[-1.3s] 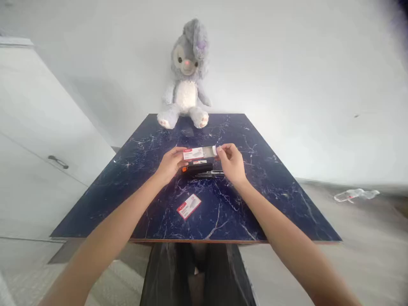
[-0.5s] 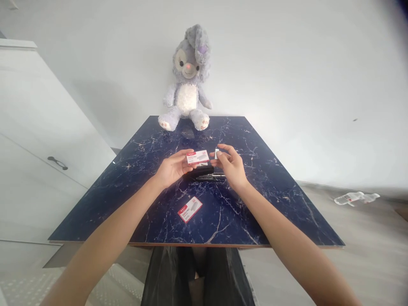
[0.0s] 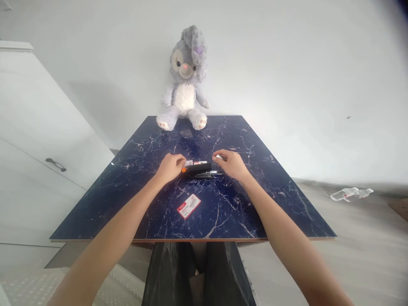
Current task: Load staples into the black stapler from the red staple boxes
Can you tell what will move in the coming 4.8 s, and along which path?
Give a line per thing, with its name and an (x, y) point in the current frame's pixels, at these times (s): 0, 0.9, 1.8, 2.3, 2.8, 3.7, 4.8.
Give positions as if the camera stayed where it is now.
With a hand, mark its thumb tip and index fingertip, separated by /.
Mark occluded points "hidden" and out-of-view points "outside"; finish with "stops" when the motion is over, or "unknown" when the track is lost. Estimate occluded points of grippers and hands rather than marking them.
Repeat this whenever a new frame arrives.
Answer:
black stapler with orange tip: (198, 170) (195, 168) (196, 168) (192, 168) (197, 162) (209, 172) (217, 170)
red and white staple box: (189, 162) hidden hidden hidden hidden (182, 166) (205, 175)
red and white staple box: hidden hidden hidden hidden hidden (191, 174) (197, 181)
silver strip of staples: (219, 157) (210, 167) (210, 171) (209, 171) hidden hidden hidden
left hand: (184, 162)/(186, 164) (194, 173)/(194, 166) (193, 174)/(194, 166) (189, 175)/(191, 165) (195, 175)/(194, 159) (178, 165)/(182, 161) (200, 188)/(197, 181)
right hand: (215, 158)/(213, 158) (212, 171)/(209, 166) (212, 175)/(209, 168) (218, 168)/(213, 156) (208, 174)/(207, 153) (214, 167)/(206, 159) (215, 165)/(207, 164)

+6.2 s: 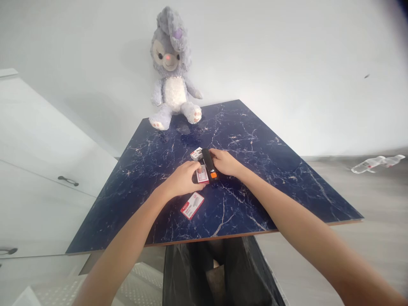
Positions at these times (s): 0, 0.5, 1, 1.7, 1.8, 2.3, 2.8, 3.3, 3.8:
black stapler with orange tip: (210, 165) (209, 166) (209, 166) (209, 165) (210, 166) (210, 166) (210, 166) (210, 166) (224, 156)
red and white staple box: (202, 173) (199, 175) (203, 180) (203, 180) (203, 180) (203, 180) (203, 180) (205, 183) (221, 166)
red and white staple box: hidden hidden (204, 184) (204, 184) (204, 184) (204, 184) (204, 184) (204, 184) (218, 170)
red and white staple box: (192, 205) (192, 205) (192, 205) (200, 171) (202, 173) (202, 173) (202, 173) (202, 173) (216, 160)
small white printed box: (197, 154) (197, 154) (197, 154) (197, 154) (197, 154) (198, 154) (199, 157) (198, 158) (213, 150)
left hand: (203, 185)/(198, 176) (205, 186)/(200, 175) (181, 210)/(199, 198) (206, 182)/(204, 165) (206, 185)/(205, 163) (194, 157)/(198, 153) (195, 160)/(199, 161) (198, 169)/(196, 152) (218, 174)/(209, 144)
right hand: (214, 158)/(207, 160) (215, 159)/(207, 160) (214, 158)/(208, 160) (214, 159)/(208, 160) (214, 158)/(208, 160) (214, 158)/(208, 160) (214, 158)/(208, 160) (214, 158)/(208, 159) (224, 138)/(222, 144)

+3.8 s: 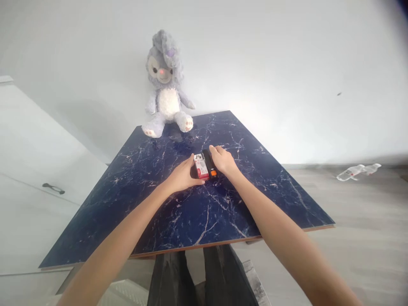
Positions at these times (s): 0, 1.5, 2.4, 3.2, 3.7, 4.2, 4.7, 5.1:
black stapler with orange tip: (210, 164) (242, 143) (242, 143) (241, 138) (203, 143) (127, 164) stops
red and white staple box: (203, 174) (234, 151) (234, 151) (238, 151) (202, 156) (120, 174) hidden hidden
red and white staple box: (203, 178) (234, 154) (234, 154) (239, 154) (204, 159) (122, 177) hidden hidden
red and white staple box: (201, 168) (233, 146) (233, 146) (236, 146) (201, 150) (122, 168) stops
small white printed box: (199, 158) (227, 140) (227, 140) (230, 140) (197, 144) (127, 159) stops
left hand: (203, 181)/(196, 152) (175, 167)/(176, 163) (177, 168)/(177, 162) (140, 167)/(143, 164) (120, 170)/(121, 169) (112, 167)/(115, 166) (128, 174)/(125, 159) (126, 172)/(125, 160)
right hand: (210, 147)/(209, 153) (193, 172)/(194, 174) (192, 172)/(194, 174) (241, 139)/(242, 144) (203, 145)/(206, 147) (130, 157)/(142, 155) (134, 158)/(139, 151) (147, 146)/(147, 149)

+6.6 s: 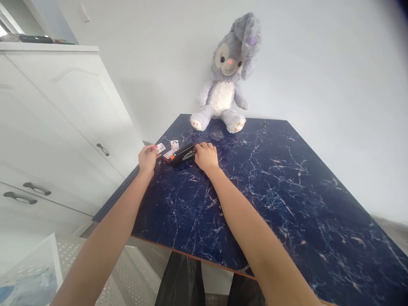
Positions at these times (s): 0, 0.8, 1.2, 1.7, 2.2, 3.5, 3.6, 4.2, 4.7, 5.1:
red and white staple box: (159, 149) (167, 145) (172, 149) (188, 164) (198, 164) (164, 151) (163, 151) hidden hidden hidden
silver strip of staples: hidden (206, 140) (202, 155) (198, 158) hidden hidden hidden hidden hidden hidden
left hand: (157, 150)/(156, 147) (165, 146)/(164, 144) (170, 149)/(170, 149) (183, 159)/(181, 159) (186, 164)/(190, 158) (160, 150)/(162, 151) (159, 152)/(161, 157) (179, 162)/(179, 150) (170, 160)/(173, 153) (167, 155)/(170, 150)
right hand: (198, 153)/(195, 151) (210, 143)/(207, 141) (206, 155)/(205, 156) (199, 159)/(198, 159) (201, 157)/(204, 156) (205, 153)/(209, 145) (201, 154)/(206, 143) (196, 161)/(194, 144) (199, 158)/(199, 145) (199, 158)/(196, 149)

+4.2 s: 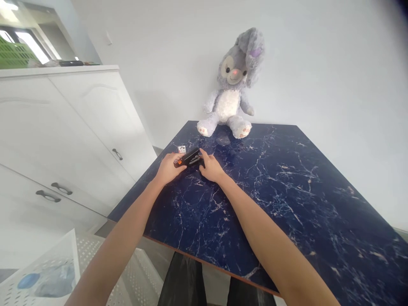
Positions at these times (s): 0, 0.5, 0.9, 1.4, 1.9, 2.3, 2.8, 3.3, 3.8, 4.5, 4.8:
black stapler with orange tip: (190, 159) (191, 160) (191, 160) (191, 160) (191, 160) (191, 160) (191, 159) (191, 159) (191, 159) (220, 181) (232, 193)
red and white staple box: (178, 158) (178, 157) (179, 157) (177, 156) (176, 154) (176, 154) (176, 154) (176, 154) (176, 154) (201, 168) (217, 177)
red and white staple box: hidden hidden hidden (178, 160) (178, 160) (178, 160) (178, 160) (178, 160) (178, 160) (203, 183) (212, 192)
red and white staple box: hidden hidden hidden (164, 155) (164, 155) (164, 155) (164, 155) (164, 155) (164, 154) (191, 167) (211, 177)
small white printed box: (182, 150) (182, 150) (182, 150) (182, 150) (182, 150) (182, 150) (182, 150) (182, 150) (182, 150) (217, 169) (226, 175)
left hand: (186, 167)/(186, 155) (178, 164)/(181, 158) (174, 160)/(177, 155) (169, 165)/(174, 155) (173, 163)/(179, 156) (179, 166)/(185, 153) (186, 164)/(180, 175) (244, 181)/(234, 186) (161, 142)/(164, 140) (211, 167)/(219, 167) (215, 176)/(221, 170)
right hand: (202, 166)/(201, 149) (205, 163)/(205, 150) (205, 163)/(203, 155) (204, 163)/(202, 158) (204, 163)/(202, 157) (202, 163)/(204, 150) (231, 176)/(246, 183) (241, 187)/(255, 194) (238, 185)/(255, 192) (236, 189)/(235, 176) (233, 197)/(236, 189)

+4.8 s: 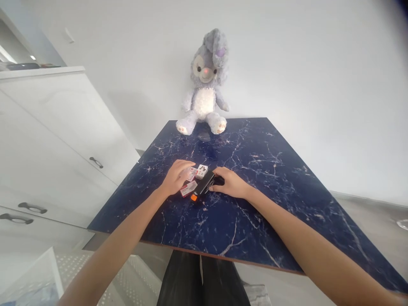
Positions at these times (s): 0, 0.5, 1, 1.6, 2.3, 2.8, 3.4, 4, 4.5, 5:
black stapler with orange tip: (203, 186) (207, 179) (207, 179) (215, 178) stops
red and white staple box: (191, 173) (194, 163) stops
red and white staple box: (189, 188) hidden hidden (184, 162) (209, 184) (207, 184) (205, 185) (202, 182) (198, 179) (199, 176)
red and white staple box: (184, 174) (185, 164) stops
silver strip of staples: hidden hidden hidden hidden hidden hidden hidden (222, 172) (240, 165) hidden
left hand: (191, 173)/(198, 166) (190, 173)/(197, 173) (188, 172)/(194, 171) (186, 170)/(184, 160) (199, 185)/(205, 177) (200, 180)/(199, 179) (198, 182)/(197, 180) (199, 178)/(197, 178) (194, 175)/(194, 175) (194, 172)/(193, 172)
right hand: (210, 189)/(213, 182) (212, 184)/(220, 180) (225, 184)/(228, 183) (229, 179)/(232, 172) (214, 195)/(214, 179) (215, 193)/(213, 179) (218, 188)/(214, 187) (229, 174)/(224, 172) (239, 164)/(237, 161) (225, 173)/(223, 177)

